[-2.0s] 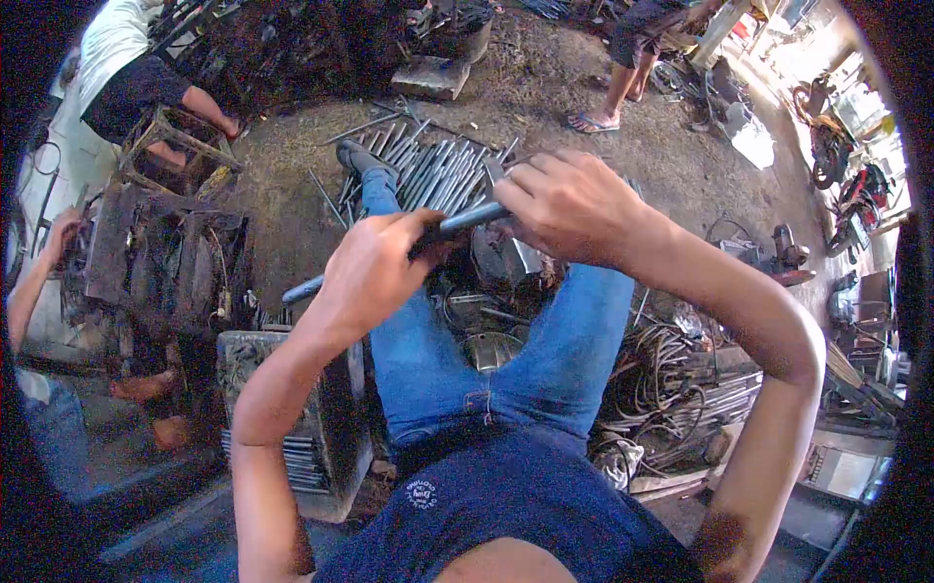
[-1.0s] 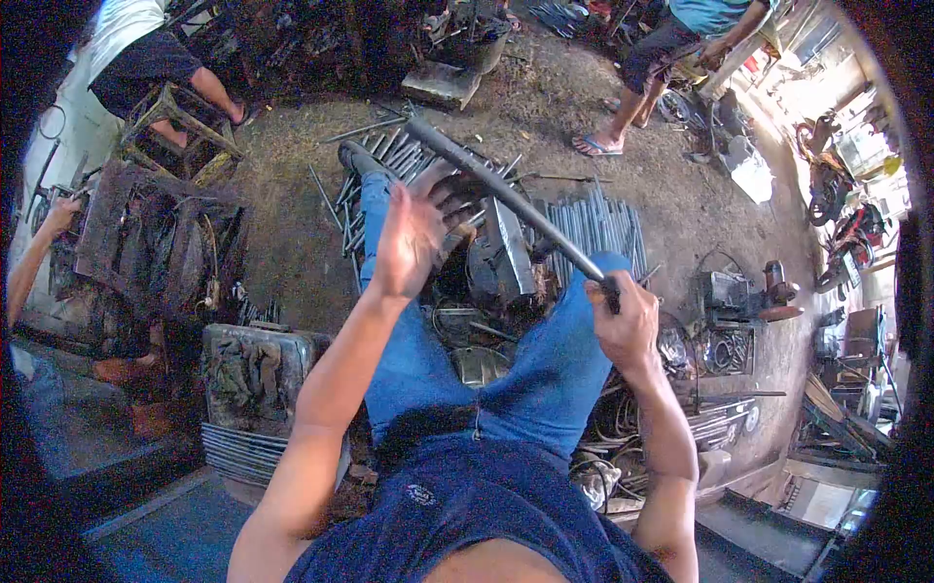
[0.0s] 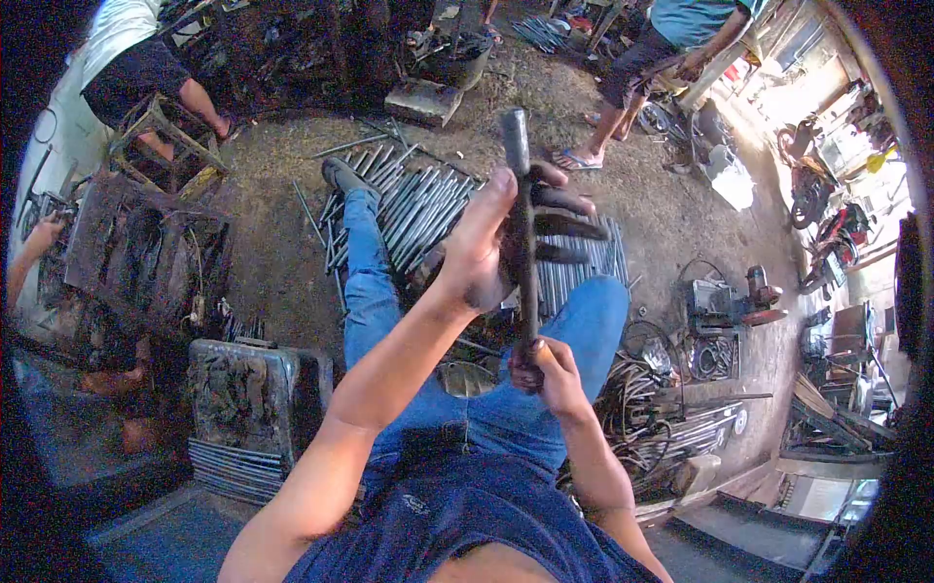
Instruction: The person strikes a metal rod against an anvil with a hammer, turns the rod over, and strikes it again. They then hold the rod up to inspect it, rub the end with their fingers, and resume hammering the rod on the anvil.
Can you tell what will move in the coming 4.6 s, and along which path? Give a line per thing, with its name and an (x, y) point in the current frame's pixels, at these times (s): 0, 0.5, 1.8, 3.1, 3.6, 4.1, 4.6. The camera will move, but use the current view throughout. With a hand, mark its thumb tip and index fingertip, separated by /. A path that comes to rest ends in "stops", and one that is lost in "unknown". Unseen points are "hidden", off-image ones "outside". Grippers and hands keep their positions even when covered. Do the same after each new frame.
steel rod: (525, 245) (533, 254) (540, 295) (570, 290) (442, 191) (473, 165) (481, 235)
left hand: (491, 162)/(558, 177) (514, 172)/(555, 185) (519, 195)/(546, 184) (517, 168)/(527, 135) (420, 117)/(469, 99) (456, 111)/(483, 96) (465, 148)/(498, 127)
right hand: (537, 340)/(517, 349) (531, 356)/(522, 353) (522, 359)/(512, 343) (524, 347)/(509, 322) (490, 313)/(473, 305) (501, 302)/(486, 294) (507, 323)/(495, 312)

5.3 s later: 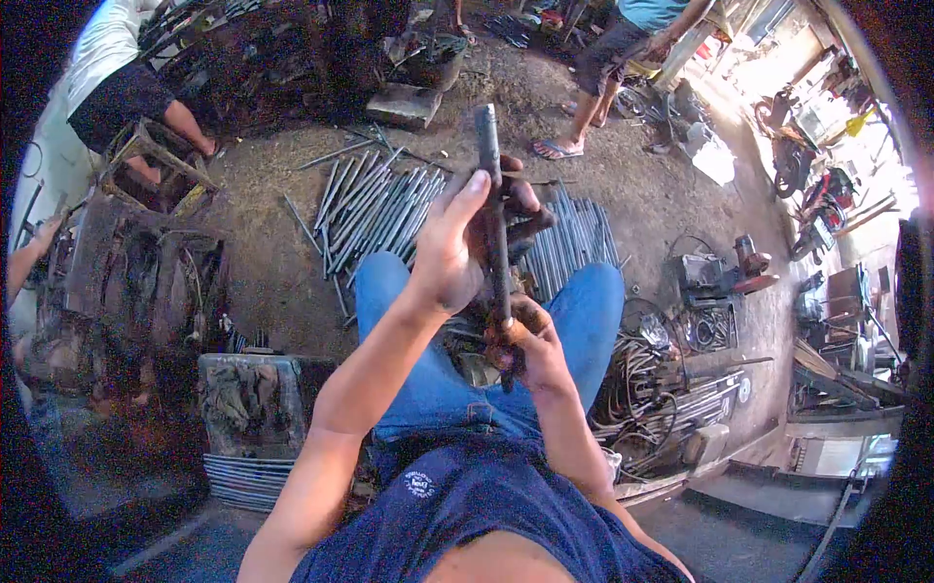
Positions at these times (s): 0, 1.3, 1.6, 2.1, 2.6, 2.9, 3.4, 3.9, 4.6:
steel rod: (498, 248) (554, 271) (532, 286) (424, 288) (406, 285) (399, 294) stops
left hand: (480, 171)/(514, 161) (605, 210)/(616, 203) (490, 189)/(501, 182) (241, 364)/(242, 349) (302, 280)/(297, 267) (425, 197)/(419, 187) (506, 203)/(496, 199) (509, 223)/(503, 215) (512, 224)/(502, 211)
right hand: (506, 320)/(496, 309) (570, 333)/(558, 315) (545, 302)/(532, 307) (419, 277)/(418, 290) (412, 264)/(419, 271) (549, 187)/(538, 190) (607, 189)/(597, 190) (605, 205)/(597, 206) (562, 242)/(558, 243)

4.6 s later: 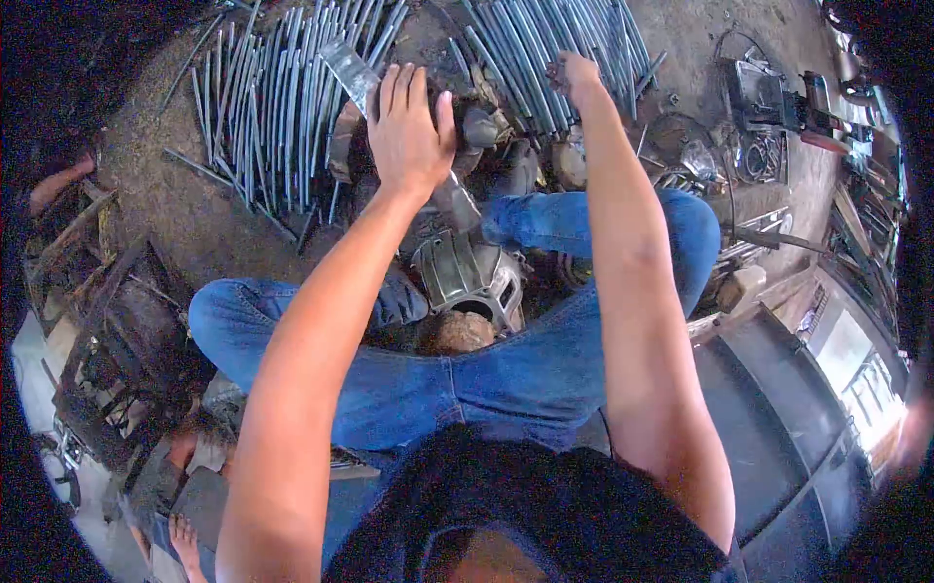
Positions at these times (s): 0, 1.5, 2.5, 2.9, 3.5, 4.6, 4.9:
steel rod: hidden hidden (522, 78) (431, 304) (167, 479) outside outside
left hand: (446, 96)/(419, 70) (442, 95)/(421, 72) (433, 95)/(414, 78) (308, 151)/(406, 120) (193, 504)/(202, 480) unknown
right hand: (562, 56)/(555, 55) (530, 138)/(543, 135) (552, 85)/(565, 120) (562, 373)/(531, 403) (456, 414)/(452, 389) (394, 543)/(361, 519) (398, 560)/(359, 517)

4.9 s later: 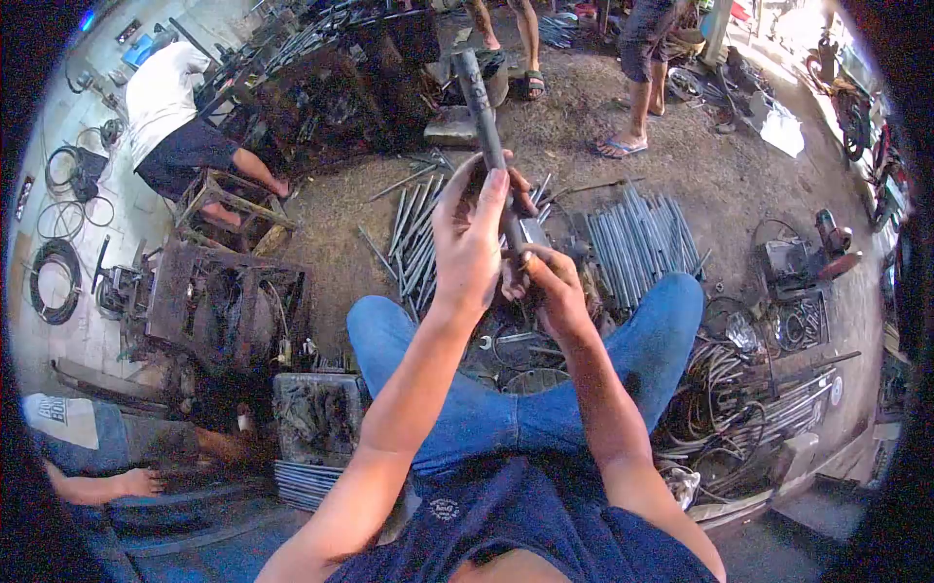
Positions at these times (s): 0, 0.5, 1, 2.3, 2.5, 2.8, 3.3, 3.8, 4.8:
steel rod: (499, 175) (515, 193) (515, 197) (505, 209) (499, 212) (501, 217) (504, 220) (508, 225) (468, 234)
left hand: (500, 173)/(510, 159) (508, 170)/(525, 157) (515, 176)/(519, 165) (509, 182)/(517, 170) (500, 183)/(509, 173) (508, 191)/(505, 179) (508, 183)/(515, 177) (516, 194)/(507, 182) (422, 301)/(418, 291)
right hand: (524, 257)/(509, 257) (535, 258)/(512, 261) (530, 263)/(521, 252) (532, 266)/(511, 265) (526, 260)/(500, 265) (515, 262)/(496, 269) (523, 260)/(512, 280) (516, 265)/(501, 268) (550, 226)/(534, 233)

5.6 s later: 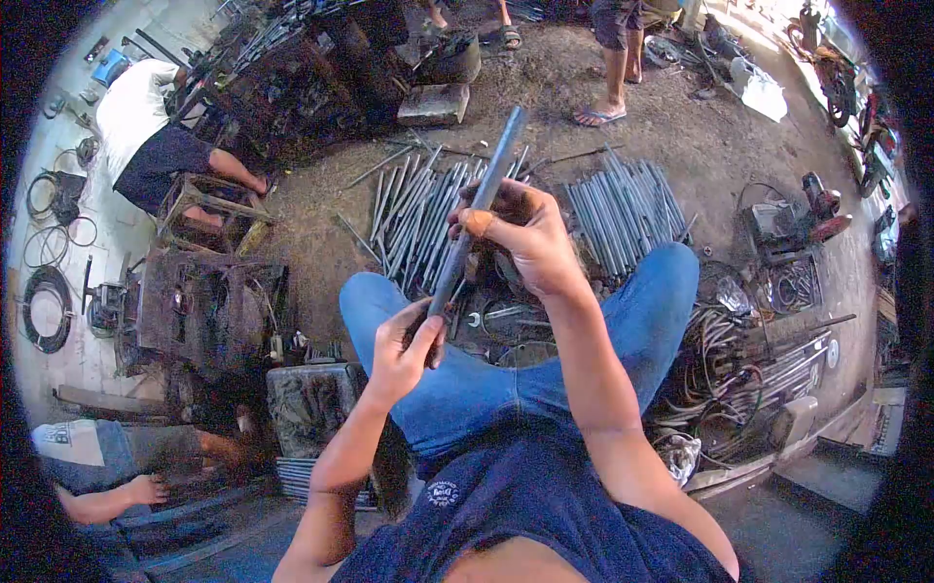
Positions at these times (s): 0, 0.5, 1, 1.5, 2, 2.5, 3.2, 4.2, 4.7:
steel rod: (468, 233) (468, 238) (478, 237) (465, 242) (464, 251) (470, 248) (477, 235) (467, 231) (470, 240)
ball-peen hammer with black handle: hidden hidden hidden hidden hidden hidden (562, 228) (594, 205) (542, 237)
left hand: (440, 317)/(446, 306) (439, 319)/(452, 313) (437, 320)/(444, 303) (449, 327)/(447, 304) (440, 321)/(455, 316) (469, 263)/(472, 278) (472, 255)/(478, 270) (462, 253)/(467, 266) (466, 260)/(469, 273)
right hand: (469, 219)/(467, 194) (483, 216)/(472, 190) (489, 221)/(480, 186) (475, 235)/(470, 206) (476, 239)/(465, 213) (560, 190)/(539, 194) (553, 196)/(550, 216) (590, 219)/(608, 222) (539, 257)/(564, 239)

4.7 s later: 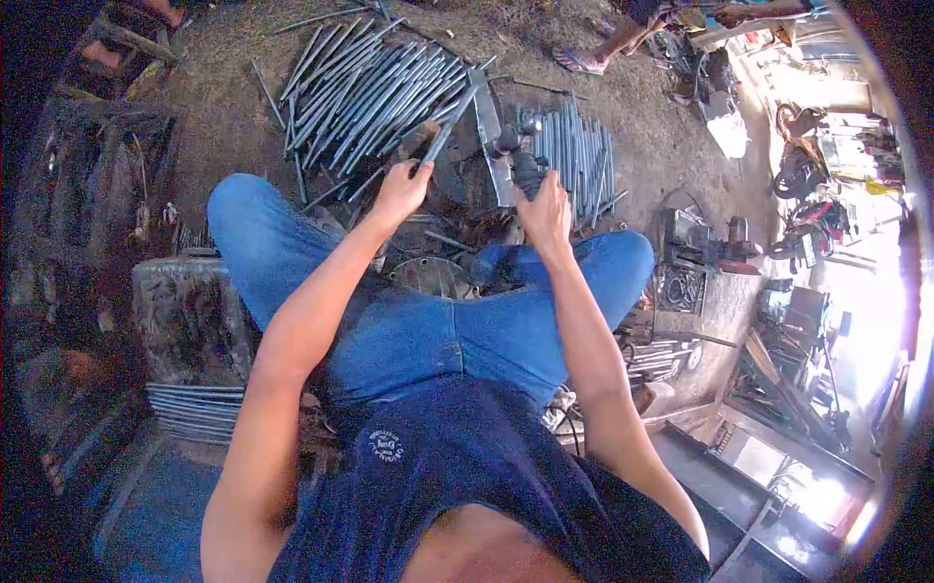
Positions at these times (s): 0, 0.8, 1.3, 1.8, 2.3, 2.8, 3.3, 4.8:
steel rod: (441, 140) (443, 145) (445, 143) (439, 143) (440, 148) (448, 172) (451, 175) (444, 173)
ball-peen hammer with black handle: (525, 169) (529, 172) (503, 193) (507, 193) (513, 204) (522, 199) (519, 202) (530, 160)
left hand: (430, 163)/(422, 177) (433, 162)/(424, 179) (434, 164)/(425, 185) (431, 161)/(424, 182) (428, 164)/(421, 182) (434, 189)/(424, 199) (431, 192)/(414, 211) (424, 194)/(408, 192)
right hand: (516, 189)/(547, 180) (515, 192)/(540, 185) (500, 208)/(495, 211) (516, 209)/(506, 214) (503, 210)/(501, 222) (511, 209)/(516, 216) (516, 193)/(508, 212) (535, 154)/(528, 170)

